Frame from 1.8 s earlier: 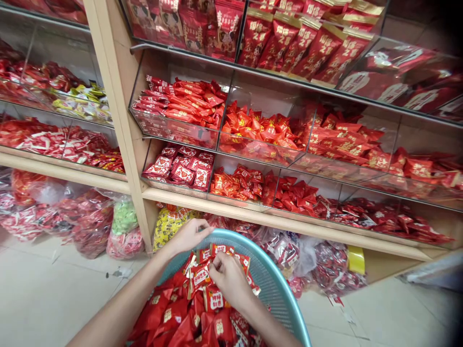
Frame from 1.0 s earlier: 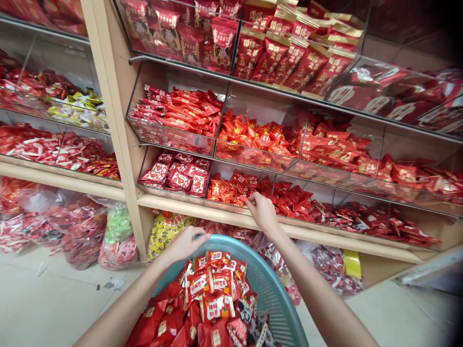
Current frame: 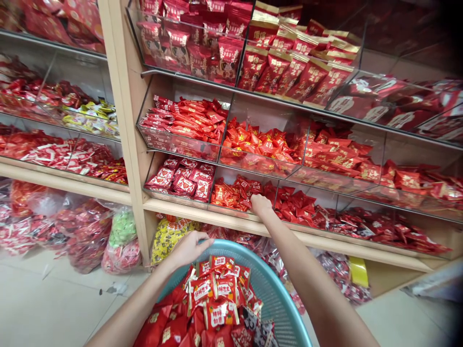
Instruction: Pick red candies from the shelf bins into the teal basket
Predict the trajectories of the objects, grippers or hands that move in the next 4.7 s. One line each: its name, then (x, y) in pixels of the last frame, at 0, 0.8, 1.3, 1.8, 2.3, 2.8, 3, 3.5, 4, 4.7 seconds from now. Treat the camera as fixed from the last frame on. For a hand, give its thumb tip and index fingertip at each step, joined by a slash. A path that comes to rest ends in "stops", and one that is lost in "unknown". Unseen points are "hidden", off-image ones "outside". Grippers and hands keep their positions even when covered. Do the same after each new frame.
red-orange candy packet with white label: hidden (244, 197) (217, 250) (217, 254) (220, 280) (224, 283) stops
left hand: (213, 240)/(212, 247) (214, 238)/(211, 247) (212, 231)/(216, 233) (217, 233)/(211, 243) (218, 261)/(207, 271) (219, 267)/(208, 274) (221, 267)/(207, 274) (223, 254)/(208, 266) stops
right hand: (248, 205)/(252, 201) (256, 204)/(256, 210) (228, 255)/(231, 264) (230, 256)/(233, 264) (233, 271)/(240, 280) (244, 240)/(250, 251) (246, 197)/(243, 196) (236, 185)/(234, 187) (238, 192)/(239, 190) (240, 190)/(242, 187)

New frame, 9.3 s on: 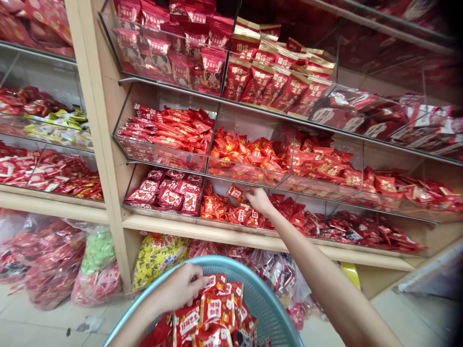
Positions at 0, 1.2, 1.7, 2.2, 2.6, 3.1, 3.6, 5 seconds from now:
red-orange candy packet with white label: (235, 194) hidden hidden hidden hidden hidden (255, 213) (220, 279)
left hand: (211, 277)/(200, 291) (209, 277)/(199, 291) (209, 277)/(199, 291) (209, 277)/(199, 291) (214, 274)/(200, 290) (212, 272)/(200, 291) (211, 273)/(200, 290) (219, 263)/(226, 266)

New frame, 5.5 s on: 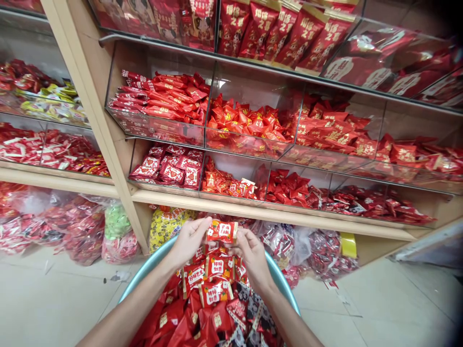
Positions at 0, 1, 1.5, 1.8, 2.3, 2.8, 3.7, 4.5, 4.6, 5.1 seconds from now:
red-orange candy packet with white label: (223, 230) (221, 252) (226, 249) (224, 251) (221, 251) (215, 248) stops
red-orange candy packet with white label: (247, 187) (247, 187) (247, 187) (247, 187) (247, 187) (248, 185) (239, 194) (214, 242) (216, 233) (192, 243)
left hand: (214, 220)/(213, 236) (222, 237)/(223, 239) (218, 236)/(216, 242) (216, 237)/(214, 244) (214, 231)/(208, 242) (207, 226)/(210, 225) (202, 215)/(206, 211) (214, 232)/(215, 219) (216, 233)/(216, 220) (199, 238)/(200, 229)
right hand: (235, 234)/(231, 235) (222, 259)/(221, 261) (234, 241)/(233, 240) (233, 242)/(233, 243) (246, 229)/(243, 236) (255, 184)/(253, 180) (249, 206)/(244, 203) (222, 238)/(219, 239) (225, 238)/(224, 236) (233, 234)/(232, 232)

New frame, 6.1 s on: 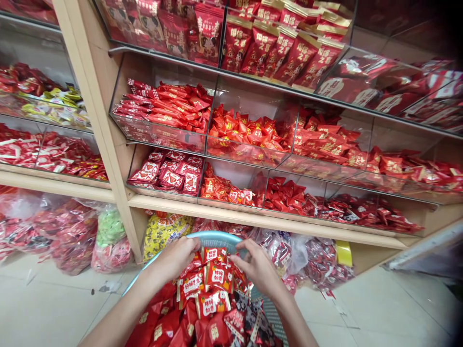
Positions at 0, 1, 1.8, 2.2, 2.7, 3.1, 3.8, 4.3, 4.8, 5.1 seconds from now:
red-orange candy packet with white label: (239, 196) (239, 196) (238, 196) (211, 250) (214, 249) (215, 249) (213, 252) (212, 253) (207, 251) (207, 252)
right hand: (233, 256)/(235, 252) (249, 208)/(248, 212) (250, 198)/(248, 200) (221, 241)/(222, 248) (225, 240)/(225, 247) (228, 240)/(227, 247) (223, 244)/(223, 252) (221, 246)/(221, 257) (239, 208)/(237, 213) (229, 196)/(228, 196)

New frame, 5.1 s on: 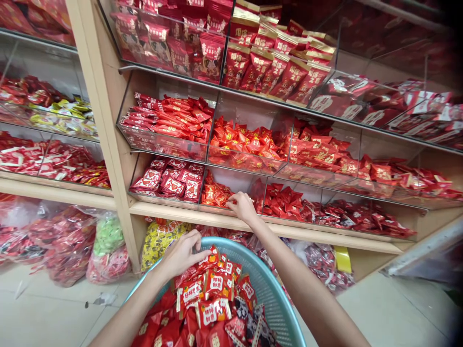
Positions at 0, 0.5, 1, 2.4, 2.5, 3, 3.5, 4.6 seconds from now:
red-orange candy packet with white label: (231, 201) (229, 223) (213, 237) (230, 253) (236, 255) (243, 260) (236, 261) (231, 263)
left hand: (210, 252)/(198, 252) (204, 234)/(202, 242) (215, 248)/(213, 240) (211, 240)/(213, 240) (210, 238)/(212, 238) stops
right hand: (229, 202)/(229, 203) (230, 208)/(231, 214) (226, 233)/(223, 237) (242, 246)/(240, 250) (248, 247)/(246, 252) (251, 251)/(251, 259) (243, 253)/(247, 262) (247, 216)/(245, 213)

